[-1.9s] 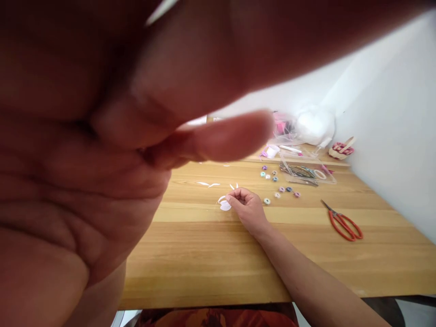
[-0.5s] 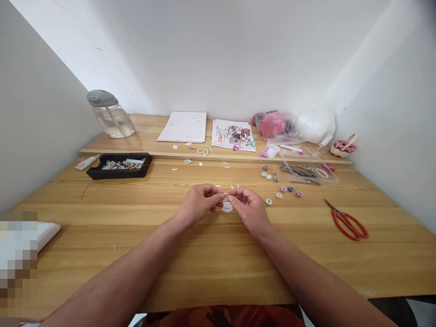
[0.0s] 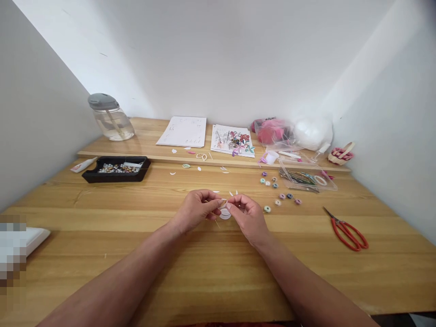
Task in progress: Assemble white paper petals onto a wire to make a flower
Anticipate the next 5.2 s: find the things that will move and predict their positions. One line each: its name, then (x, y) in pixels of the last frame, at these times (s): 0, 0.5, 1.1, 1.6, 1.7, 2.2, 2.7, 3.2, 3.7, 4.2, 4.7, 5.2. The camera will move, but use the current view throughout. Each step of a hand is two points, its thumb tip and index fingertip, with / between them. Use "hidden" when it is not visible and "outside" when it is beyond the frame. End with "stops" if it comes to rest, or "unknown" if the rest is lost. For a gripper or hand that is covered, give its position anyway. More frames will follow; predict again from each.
thin wire with white paper petals: (224, 203) (226, 204) (224, 201) (226, 206) (227, 206) (226, 204) (230, 212) (229, 214) (226, 212) (225, 207) stops
left hand: (227, 200)/(221, 204) (228, 202)/(222, 204) (227, 200)/(220, 202) (230, 202)/(223, 207) (230, 202)/(224, 207) (227, 200)/(221, 205) (230, 213)/(228, 215) (229, 213)/(226, 215) (226, 209)/(224, 211) (225, 206)/(221, 209) (225, 206)/(222, 209) (228, 204)/(223, 207)
right hand: (227, 204)/(228, 204) (231, 200)/(230, 203) (233, 197)/(231, 197) (228, 203)/(228, 206) (228, 203)/(229, 206) (237, 194)/(231, 197) (239, 208)/(233, 193) (236, 207)/(230, 195) (229, 207)/(228, 209) stops

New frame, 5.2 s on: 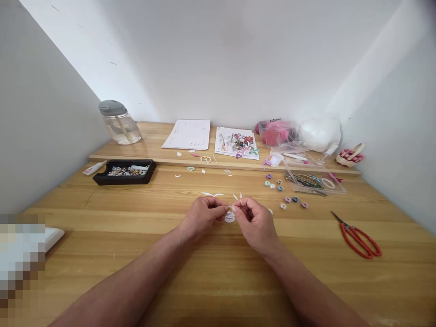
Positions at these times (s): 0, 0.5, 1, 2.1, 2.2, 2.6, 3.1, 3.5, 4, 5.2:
left hand: (232, 207)/(227, 210) (232, 208)/(229, 212) (232, 210)/(231, 210) (229, 207)/(228, 210) (230, 208)/(228, 211) (228, 199)/(230, 207) (233, 210)/(231, 211) (231, 209)/(228, 211) stops

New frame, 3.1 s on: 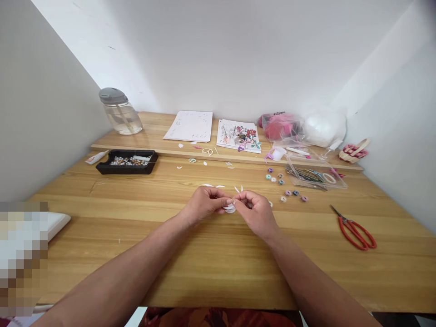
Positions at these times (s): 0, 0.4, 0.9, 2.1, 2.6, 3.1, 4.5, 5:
left hand: (235, 201)/(232, 202) (233, 200)/(229, 202) (232, 196)/(227, 198) (233, 197)/(228, 200) (232, 196)/(227, 199) (229, 192)/(224, 196) (231, 193)/(226, 197) (232, 194)/(227, 198)
right hand: (233, 201)/(234, 204) (233, 200)/(234, 204) (230, 202)/(232, 200) (235, 199)/(235, 200) (234, 200)/(234, 199) (236, 201)/(236, 192) (235, 199)/(236, 200) (235, 198)/(237, 200)

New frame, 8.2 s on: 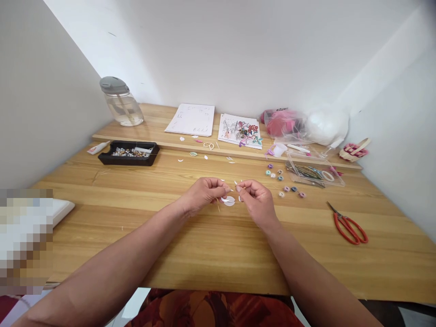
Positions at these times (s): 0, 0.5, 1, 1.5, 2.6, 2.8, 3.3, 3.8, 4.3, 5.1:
right hand: (236, 188)/(237, 191) (231, 199)/(227, 200) (240, 188)/(239, 189) (230, 198)/(230, 201) (230, 198)/(229, 200) (233, 198)/(231, 199) (235, 189)/(235, 192) (230, 198)/(228, 200) (235, 188)/(236, 190) (234, 192)/(234, 194)

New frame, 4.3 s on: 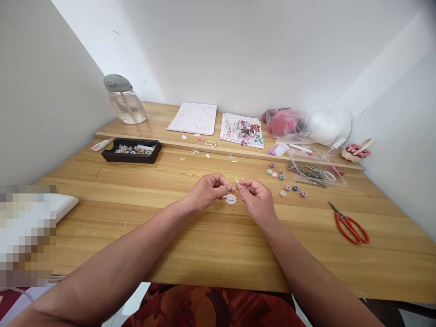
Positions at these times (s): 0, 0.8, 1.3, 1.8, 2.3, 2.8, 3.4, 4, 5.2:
right hand: (237, 185)/(238, 188) (236, 190)/(236, 192) (229, 189)/(232, 195) (231, 194)/(230, 197) (233, 186)/(236, 189) (227, 197)/(228, 201) (235, 187)/(236, 190) (229, 197)/(229, 201) (235, 192)/(234, 193)

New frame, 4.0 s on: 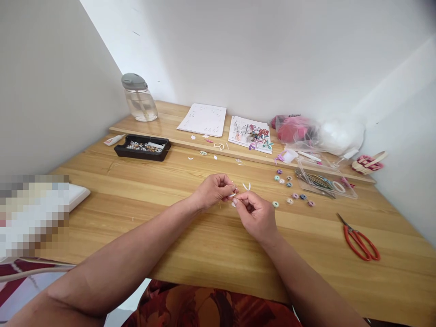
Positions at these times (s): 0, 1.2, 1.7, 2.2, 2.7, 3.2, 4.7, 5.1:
right hand: (236, 200)/(236, 204) (243, 196)/(241, 197) (237, 198)/(237, 203) (245, 192)/(244, 195) (234, 200)/(234, 206) (244, 191)/(245, 196) (239, 193)/(241, 190) (242, 190)/(243, 194)

